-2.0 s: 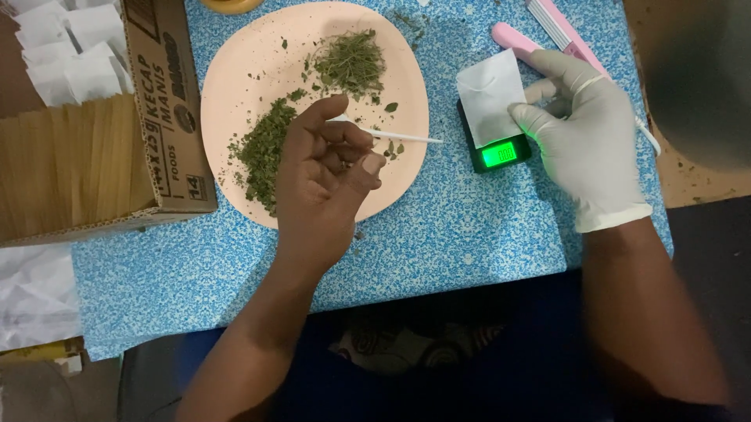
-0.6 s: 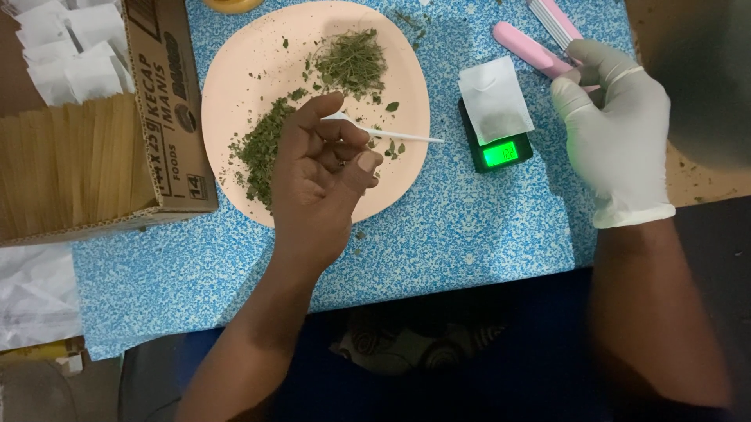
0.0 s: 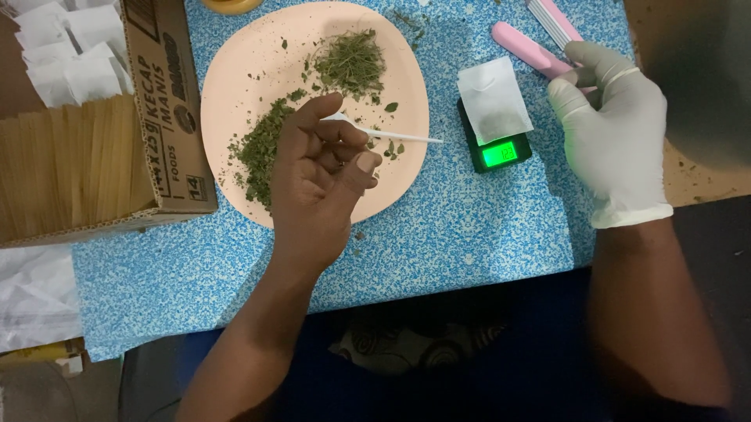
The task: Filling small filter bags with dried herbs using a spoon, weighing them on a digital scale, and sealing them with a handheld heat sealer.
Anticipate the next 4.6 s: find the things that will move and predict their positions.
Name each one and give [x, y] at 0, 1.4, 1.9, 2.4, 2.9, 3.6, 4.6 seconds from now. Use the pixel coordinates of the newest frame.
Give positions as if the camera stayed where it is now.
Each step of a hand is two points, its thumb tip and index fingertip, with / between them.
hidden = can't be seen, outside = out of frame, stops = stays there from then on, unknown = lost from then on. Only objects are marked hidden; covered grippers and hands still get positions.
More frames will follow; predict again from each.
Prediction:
white filter bag with herbs: [494, 101] [494, 101] [494, 101] [492, 101] [499, 99] [319, 112] [268, 129]
white plastic spoon: [381, 134] [381, 134] [381, 134] [381, 134] [381, 134] hidden [366, 127]
left hand: [368, 156]/[336, 102] [366, 155]/[339, 105] [367, 155]/[340, 104] [365, 154]/[337, 103] [230, 109]/[186, 61] [272, 136]/[252, 79] [240, 118]/[237, 110]
right hand: [565, 79]/[564, 47] [562, 85]/[562, 48] [561, 85]/[562, 49] [527, 105]/[526, 67] [540, 108]/[516, 59] [359, 133]/[354, 111] [377, 143]/[378, 130]

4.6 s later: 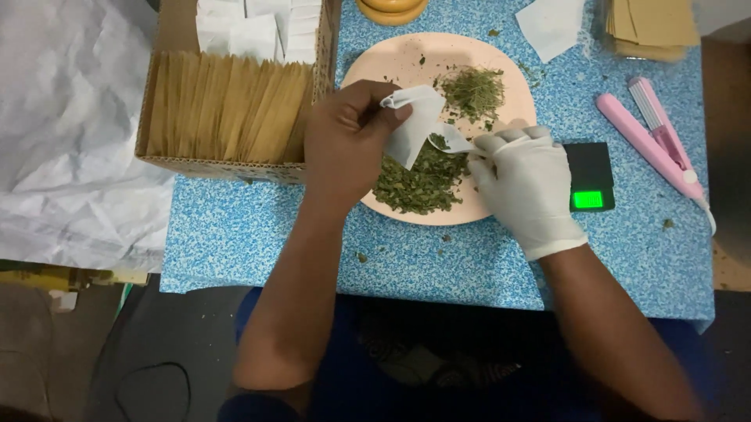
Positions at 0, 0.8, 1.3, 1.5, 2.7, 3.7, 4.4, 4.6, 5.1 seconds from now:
white filter bag with herbs: [413, 123] [423, 167] [426, 175] [429, 177] stops
white plastic spoon: [467, 145] [518, 121] [506, 135] [506, 136] [496, 132] [498, 134] stops
left hand: [403, 107]/[399, 100] [419, 137]/[415, 156] [426, 143]/[420, 165] [430, 145]/[415, 169] [431, 145]/[412, 170] stops
right hand: [476, 161]/[478, 150] [537, 128]/[527, 107] [537, 137]/[513, 125] [542, 140]/[511, 122] [536, 110]/[532, 116] [506, 124]/[526, 141] [529, 144]/[514, 139] [526, 148]/[513, 132] [522, 145]/[512, 134]

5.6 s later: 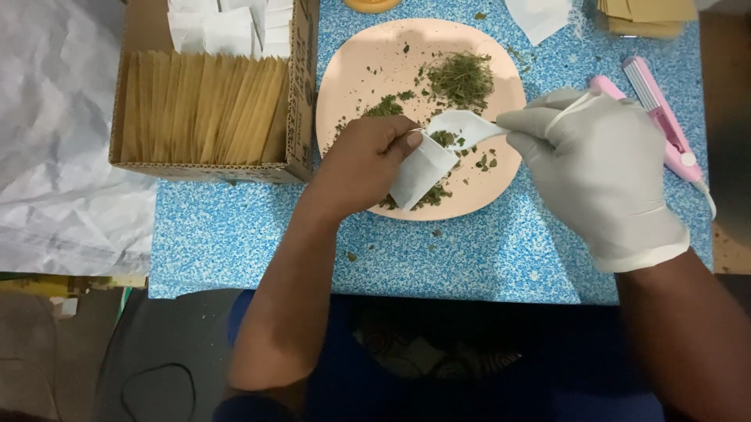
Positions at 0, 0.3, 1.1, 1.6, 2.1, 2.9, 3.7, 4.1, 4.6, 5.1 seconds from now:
white filter bag with herbs: [421, 170] [421, 169] [395, 107] [439, 109] [471, 123] [470, 127] [449, 145] [454, 143] [550, 119] [603, 136]
white plastic spoon: [492, 128] [492, 127] [448, 134] hidden hidden hidden hidden hidden [459, 138] [459, 138]
left hand: [418, 134]/[393, 159] [416, 133]/[401, 162] [364, 80]/[386, 75] [407, 99]/[419, 69] [437, 109]/[446, 98] [451, 127]/[442, 113] [443, 120]/[431, 88] [455, 128]/[439, 94] [461, 128]/[450, 84] [456, 129]/[449, 90]
right hand: [516, 132]/[505, 120] [514, 131]/[504, 120] [460, 129]/[459, 115] [462, 110]/[459, 91] [494, 126]/[482, 119] [481, 162]/[474, 150] [466, 166]/[463, 150] [473, 169]/[465, 150] [555, 156]/[557, 135] [623, 157]/[622, 139]

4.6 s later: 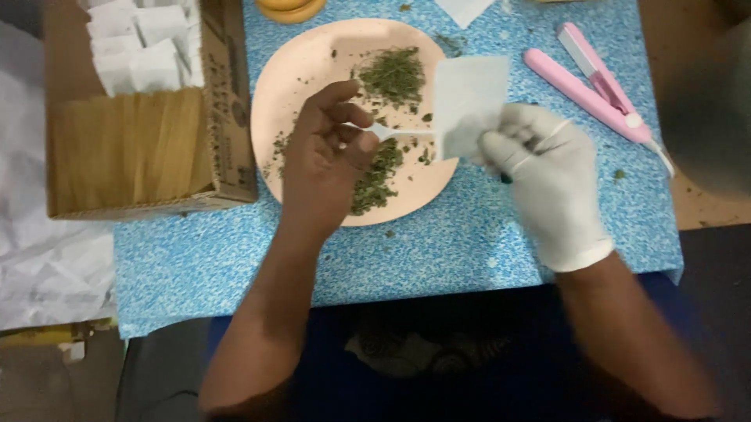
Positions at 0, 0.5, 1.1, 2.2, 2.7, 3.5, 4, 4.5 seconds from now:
white filter bag with herbs: [469, 105] [535, 112] [523, 113] stops
right hand: [482, 142]/[478, 121] [557, 131]/[553, 112] [546, 134]/[543, 104] [596, 106]/[583, 94] [596, 106]/[583, 94] [570, 110]/[558, 84] [553, 98]/[543, 75] [553, 99]/[541, 67]

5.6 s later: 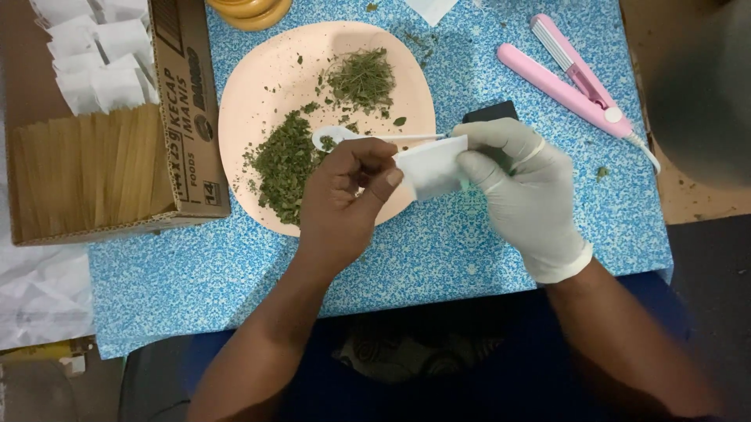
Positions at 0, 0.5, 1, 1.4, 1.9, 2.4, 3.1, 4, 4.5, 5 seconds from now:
white filter bag with herbs: [431, 168] [430, 168] [420, 176] [430, 169] [432, 163] [417, 176] [381, 154] stops
left hand: [395, 172]/[392, 152] [401, 181]/[396, 154] [409, 189]/[400, 170] [385, 173]/[381, 165] [394, 175]/[399, 165] [404, 182]/[359, 147] [376, 163]/[354, 125] [375, 163]/[349, 124] stops
right hand: [464, 159]/[459, 135] [464, 162]/[456, 139] [454, 166]/[448, 146] [466, 162]/[459, 138] [463, 156]/[460, 132] [443, 164]/[443, 141] [524, 124]/[508, 90] [520, 128]/[497, 96] [521, 136]/[503, 94] [544, 144]/[541, 91]

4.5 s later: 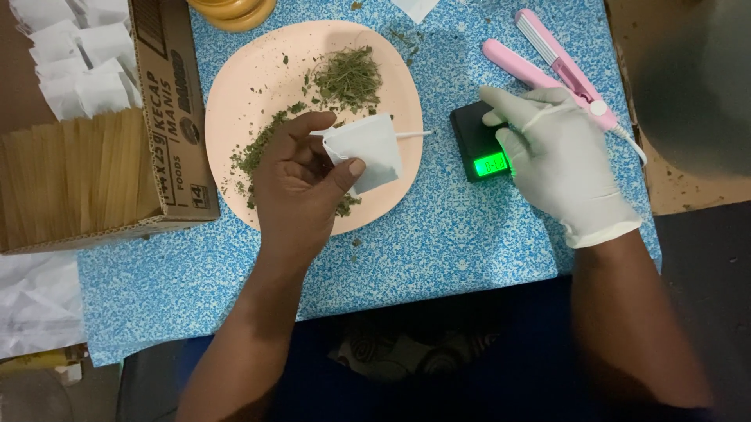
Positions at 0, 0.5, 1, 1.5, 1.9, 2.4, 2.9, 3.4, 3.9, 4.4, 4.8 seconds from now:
white filter bag with herbs: [364, 152] [362, 150] [362, 151] [362, 152] [366, 155] [390, 166] [421, 143] [490, 104] [426, 158] [412, 156] [415, 151]
left hand: [359, 163]/[332, 122] [357, 160]/[328, 120] [359, 161]/[330, 121] [358, 162]/[329, 121] [363, 165]/[334, 124] [387, 176]/[363, 136] [383, 178]/[358, 122] [352, 159]/[332, 112] [376, 169]/[371, 143] [375, 171]/[365, 160] [365, 160]/[352, 143]
right hand: [507, 131]/[487, 90] [530, 139]/[525, 86] [519, 150]/[520, 91] [517, 151]/[518, 93] [528, 121]/[510, 73] [420, 180]/[419, 134] [446, 158]/[447, 101] [505, 116]/[506, 64] [460, 168]/[456, 116] [442, 167]/[437, 120] [442, 165]/[443, 115]

